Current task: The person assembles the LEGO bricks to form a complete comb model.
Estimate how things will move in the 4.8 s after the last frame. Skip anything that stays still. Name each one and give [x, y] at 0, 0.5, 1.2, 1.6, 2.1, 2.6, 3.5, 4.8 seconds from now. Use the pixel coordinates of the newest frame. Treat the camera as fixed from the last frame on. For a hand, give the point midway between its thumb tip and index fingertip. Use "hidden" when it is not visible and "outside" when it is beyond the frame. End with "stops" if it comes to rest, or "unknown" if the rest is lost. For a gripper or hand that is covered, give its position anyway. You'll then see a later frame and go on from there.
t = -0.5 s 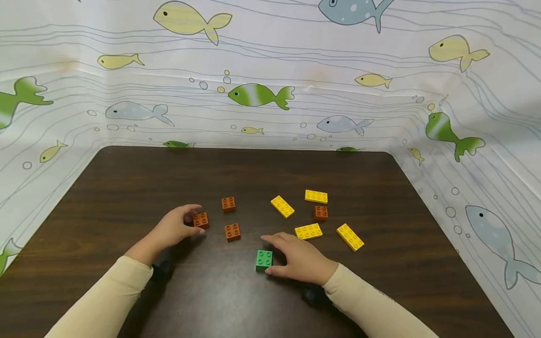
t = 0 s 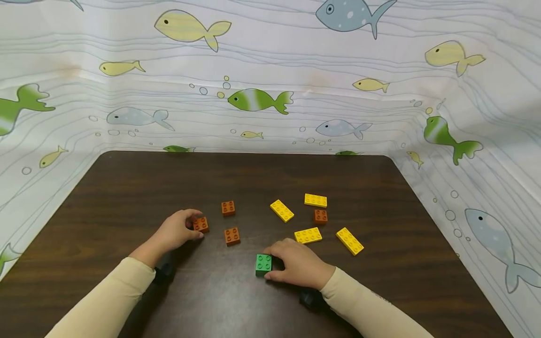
brown 2x2 LEGO brick: [200, 224] [200, 225] [201, 227] [206, 224] [214, 227] [227, 235] [256, 251] [263, 260]
left hand: [197, 227] [196, 227] [195, 230] [201, 228] [209, 231] [223, 239] [252, 256] [261, 266]

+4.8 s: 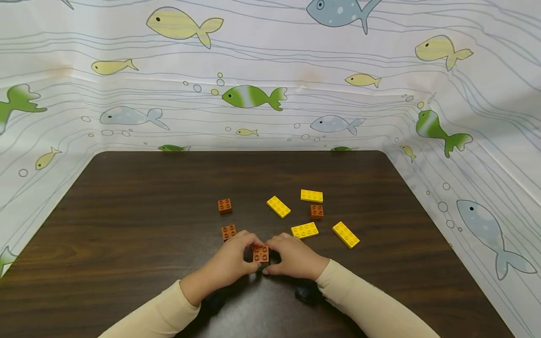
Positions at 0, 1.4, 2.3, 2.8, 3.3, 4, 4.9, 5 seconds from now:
right hand: [257, 264] [259, 260] [259, 258] [283, 236] [295, 233] [296, 235] [287, 234] [285, 236]

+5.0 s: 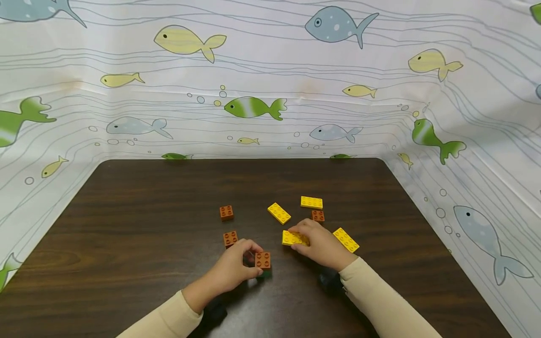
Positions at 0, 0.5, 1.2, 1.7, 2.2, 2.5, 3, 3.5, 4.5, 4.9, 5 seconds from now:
yellow 2x4 LEGO plate: [295, 238] [287, 246] [278, 253] [272, 256] stops
left hand: [260, 266] [259, 266] [259, 266] [259, 266] [259, 266] [259, 265] [259, 264] [258, 263] [258, 263] [243, 246] [236, 241]
right hand: [286, 242] [276, 249] [266, 257] [262, 261] stops

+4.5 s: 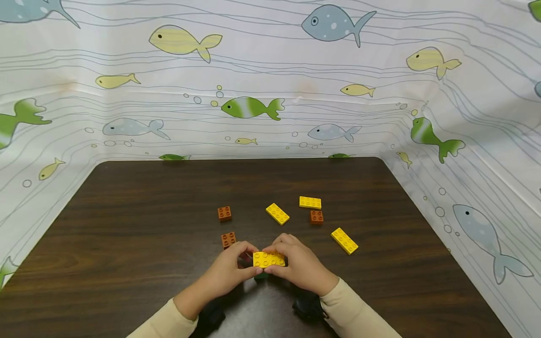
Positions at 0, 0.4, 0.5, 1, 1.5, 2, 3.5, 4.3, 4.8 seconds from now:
brown 2x2 LEGO brick: [228, 239] [228, 239] [228, 239] [229, 241] [229, 239] [229, 240] [247, 244] [259, 256] [262, 258]
left hand: [256, 265] [241, 248] [234, 242] [223, 238] [225, 244] [225, 245] [244, 248] [257, 260] [260, 262]

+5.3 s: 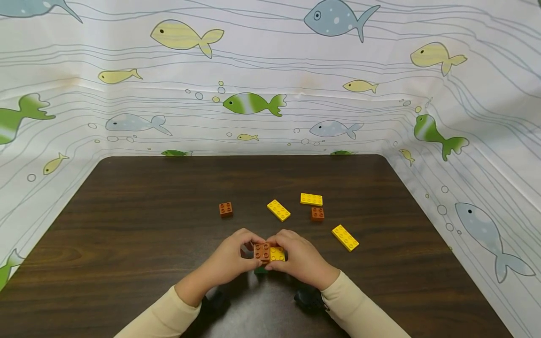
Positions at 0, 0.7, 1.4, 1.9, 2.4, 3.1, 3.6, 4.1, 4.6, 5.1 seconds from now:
right hand: [260, 260] [258, 256] [260, 256] [260, 256] [261, 257] [271, 217] [274, 206] [273, 208] stops

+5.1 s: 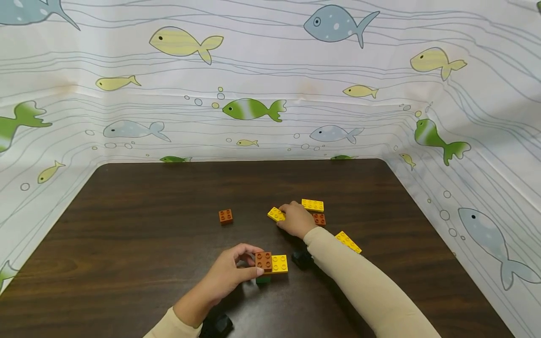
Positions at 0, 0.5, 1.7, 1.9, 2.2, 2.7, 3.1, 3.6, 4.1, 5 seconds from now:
yellow 2x4 LEGO plate: [277, 215] [277, 216] [276, 249] [275, 253] [274, 256] stops
right hand: [273, 218] [272, 217] [270, 252] [269, 256] [268, 260] stops

